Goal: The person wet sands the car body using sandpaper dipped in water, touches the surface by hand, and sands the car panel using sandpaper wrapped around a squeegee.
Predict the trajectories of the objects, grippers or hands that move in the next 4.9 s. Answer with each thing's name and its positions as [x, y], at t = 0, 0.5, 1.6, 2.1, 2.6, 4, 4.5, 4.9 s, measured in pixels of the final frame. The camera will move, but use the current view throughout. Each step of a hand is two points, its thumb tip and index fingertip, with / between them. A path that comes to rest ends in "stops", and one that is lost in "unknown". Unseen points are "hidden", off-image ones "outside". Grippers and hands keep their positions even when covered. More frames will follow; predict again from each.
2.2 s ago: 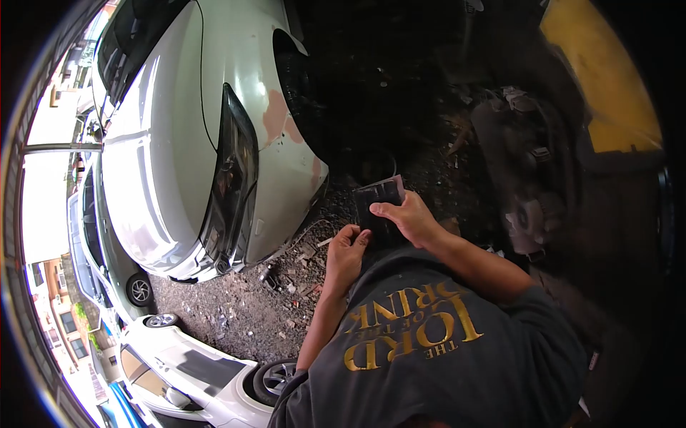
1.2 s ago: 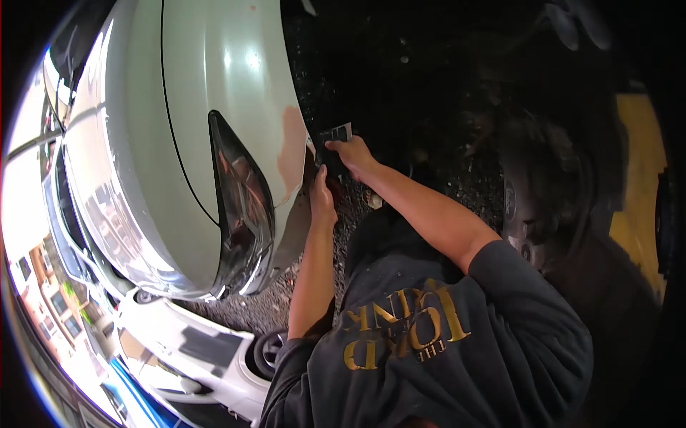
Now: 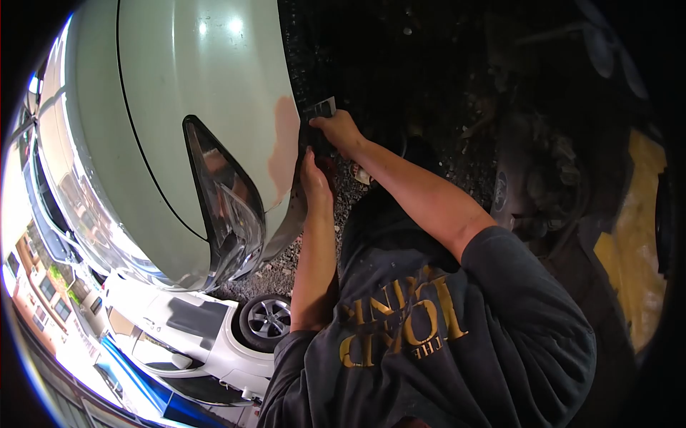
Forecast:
squeegee wrapped in black sandpaper: [317, 124] [318, 143] [311, 196] [296, 230] [323, 139] [318, 132] [315, 160] [313, 178]
left hand: [306, 148]/[317, 146] [306, 166]/[315, 161] [294, 215]/[304, 217] [282, 242]/[291, 244] [313, 157]/[316, 156] [303, 153]/[315, 157] [301, 183]/[312, 190] [302, 201]/[314, 212]
right hand: [312, 121]/[314, 125] [309, 141]/[310, 143] [303, 188]/[303, 190] [293, 219]/[290, 221] [324, 137]/[322, 136] [313, 131]/[313, 136] [311, 161]/[309, 164] [310, 176]/[311, 181]

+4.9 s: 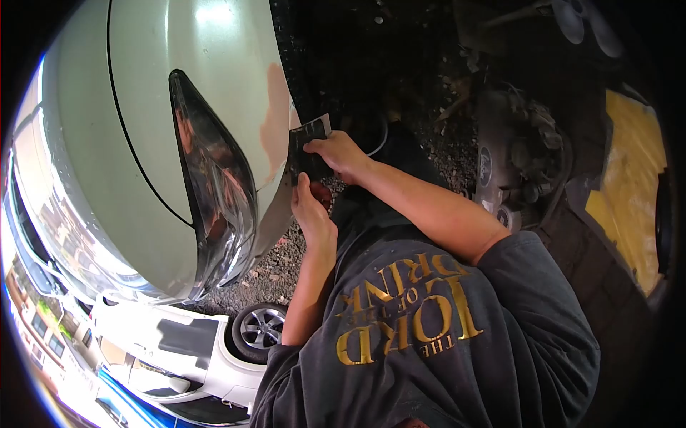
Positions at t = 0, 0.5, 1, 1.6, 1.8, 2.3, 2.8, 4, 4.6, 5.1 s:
squeegee wrapped in black sandpaper: [309, 148] [307, 165] [295, 201] [361, 240] [351, 201] [368, 169] [393, 141] [315, 120] [315, 99] [315, 129]
left hand: [300, 173]/[313, 184] [296, 191]/[309, 202] [283, 226]/[297, 236] [335, 250]/[342, 246] [336, 216]/[330, 215] [347, 177]/[339, 179] [322, 122]/[321, 117] [287, 6]/outside [281, 6]/outside [281, 8]/outside
right hand: [305, 146]/[306, 153] [304, 162]/[308, 170] [293, 196]/[298, 207] [358, 223]/[347, 224] [388, 191]/[367, 188] [391, 205]/[362, 188] [387, 152]/[377, 154] [311, 125]/[303, 124] [309, 113]/[300, 116] [311, 139]/[302, 142]

